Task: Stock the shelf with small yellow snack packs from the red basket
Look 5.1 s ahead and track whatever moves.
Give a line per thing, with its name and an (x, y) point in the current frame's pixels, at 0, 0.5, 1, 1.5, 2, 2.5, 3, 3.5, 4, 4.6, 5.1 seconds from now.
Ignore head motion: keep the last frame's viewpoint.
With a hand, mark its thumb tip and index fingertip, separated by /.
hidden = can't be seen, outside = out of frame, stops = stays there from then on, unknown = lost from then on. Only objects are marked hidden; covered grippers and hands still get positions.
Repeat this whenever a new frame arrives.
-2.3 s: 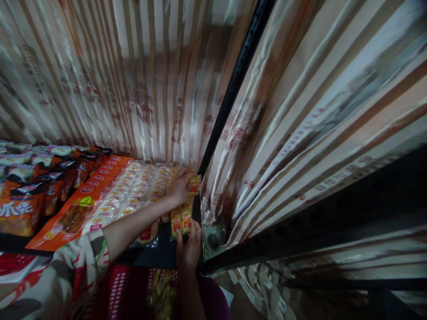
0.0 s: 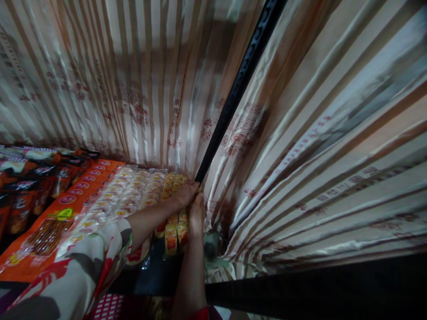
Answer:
small yellow snack pack: (200, 188) (200, 189) (194, 191) (194, 194) (194, 194) (194, 194) (194, 194) (194, 194) hidden hidden hidden
small yellow snack pack: (171, 239) (171, 239) (171, 239) (171, 239) (171, 239) (168, 236) (167, 235) (180, 222) (192, 205) (199, 193) (200, 194)
left hand: (198, 193)/(201, 188) (199, 192)/(200, 190) (182, 193)/(187, 193) (159, 241)/(165, 233) (151, 267)/(163, 247) (158, 257)/(165, 236) (159, 250)/(163, 229) (172, 231)/(175, 222) (186, 213)/(190, 206) (195, 198)/(201, 187) (197, 196)/(204, 188)
right hand: (201, 194)/(197, 191) (201, 194)/(197, 191) (198, 197)/(197, 192) (167, 241)/(164, 229) (165, 267)/(168, 248) (169, 260)/(173, 241) (167, 254)/(173, 238) (180, 239)/(184, 226) (195, 223)/(196, 211) (204, 211)/(205, 200) (203, 210)/(204, 200)

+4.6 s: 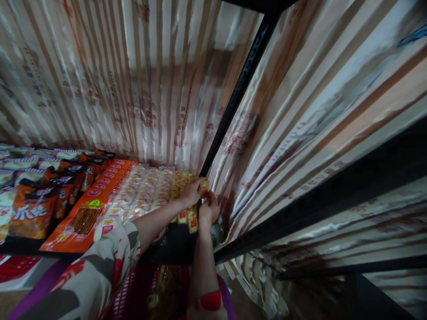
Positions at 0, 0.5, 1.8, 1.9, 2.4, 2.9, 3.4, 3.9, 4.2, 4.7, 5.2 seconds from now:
small yellow snack pack: (204, 186) (205, 187) (203, 189) (203, 189) (201, 189) (200, 189) (200, 193) stops
left hand: (201, 190)/(206, 181) (202, 189)/(208, 182) (199, 192)/(202, 190) (199, 192)/(201, 190) (198, 190)/(201, 187) (198, 189)/(200, 187) (195, 191)/(197, 191) (191, 218)/(195, 213) (187, 228)/(191, 219) (186, 234)/(189, 217) (191, 221)/(190, 210)
right hand: (209, 200)/(209, 191) (208, 199)/(208, 192) (201, 206)/(201, 196) (201, 205)/(200, 195) (200, 204)/(199, 195) (200, 203)/(199, 195) (203, 206)/(202, 196) (200, 221)/(198, 210) (198, 229)/(196, 217) (196, 233)/(196, 221) (199, 231)/(199, 219)

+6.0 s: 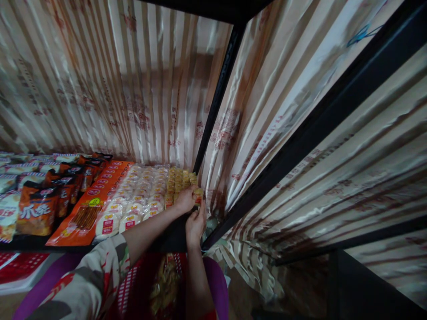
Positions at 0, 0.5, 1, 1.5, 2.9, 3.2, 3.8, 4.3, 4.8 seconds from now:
small yellow snack pack: (197, 196) (199, 189) (198, 188) (196, 187) (196, 188) (196, 187) (196, 187) (196, 187) (195, 192)
left hand: (195, 196)/(199, 189) (195, 189)/(199, 184) (196, 188)/(198, 184) (194, 187)/(195, 185) (196, 187)/(196, 186) (192, 186)/(193, 183) (193, 187)/(194, 186) (192, 185)/(193, 186) (187, 200)/(189, 200)
right hand: (197, 213)/(200, 200) (198, 205)/(200, 194) (197, 204)/(199, 193) (195, 204)/(197, 193) (193, 203)/(194, 192) (193, 204)/(194, 193) (192, 205)/(193, 193) (193, 205)/(194, 194) (191, 210)/(193, 200)

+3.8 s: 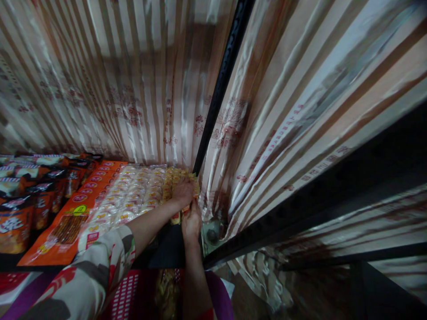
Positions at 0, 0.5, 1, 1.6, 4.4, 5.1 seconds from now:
left hand: (192, 190)/(193, 189) (191, 189)/(192, 190) (185, 207)/(187, 207) (181, 235)/(185, 229) unknown
right hand: (191, 211)/(193, 197) (192, 212)/(193, 198) (190, 219)/(192, 206) (184, 234)/(185, 219) unknown

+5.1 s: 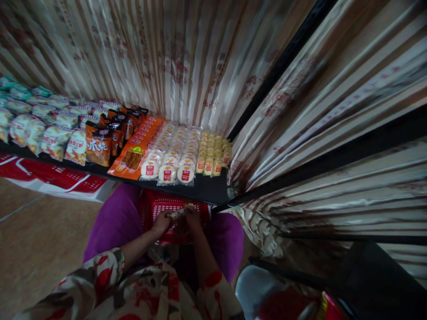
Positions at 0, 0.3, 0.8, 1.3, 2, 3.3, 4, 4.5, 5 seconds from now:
small yellow snack pack: (177, 214) (179, 213) (182, 213) (186, 211) (186, 205) (199, 191) (217, 171) (226, 162) (229, 161)
right hand: (186, 209)/(182, 208) (186, 207)/(183, 206) (190, 205)/(188, 205) (193, 197)/(188, 204) (192, 199)/(191, 200) (206, 197)/(202, 199) (213, 190)/(222, 179) (211, 184)/(218, 172) (213, 182)/(217, 171)

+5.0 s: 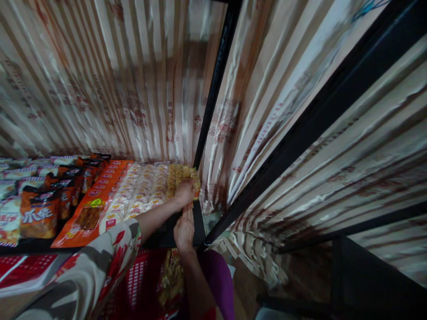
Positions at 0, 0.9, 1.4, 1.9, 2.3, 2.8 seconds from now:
left hand: (194, 189)/(197, 183) (194, 190)/(196, 188) (195, 190)/(195, 186) (197, 188)/(196, 186) (194, 188)/(195, 184) (183, 212)/(189, 207)

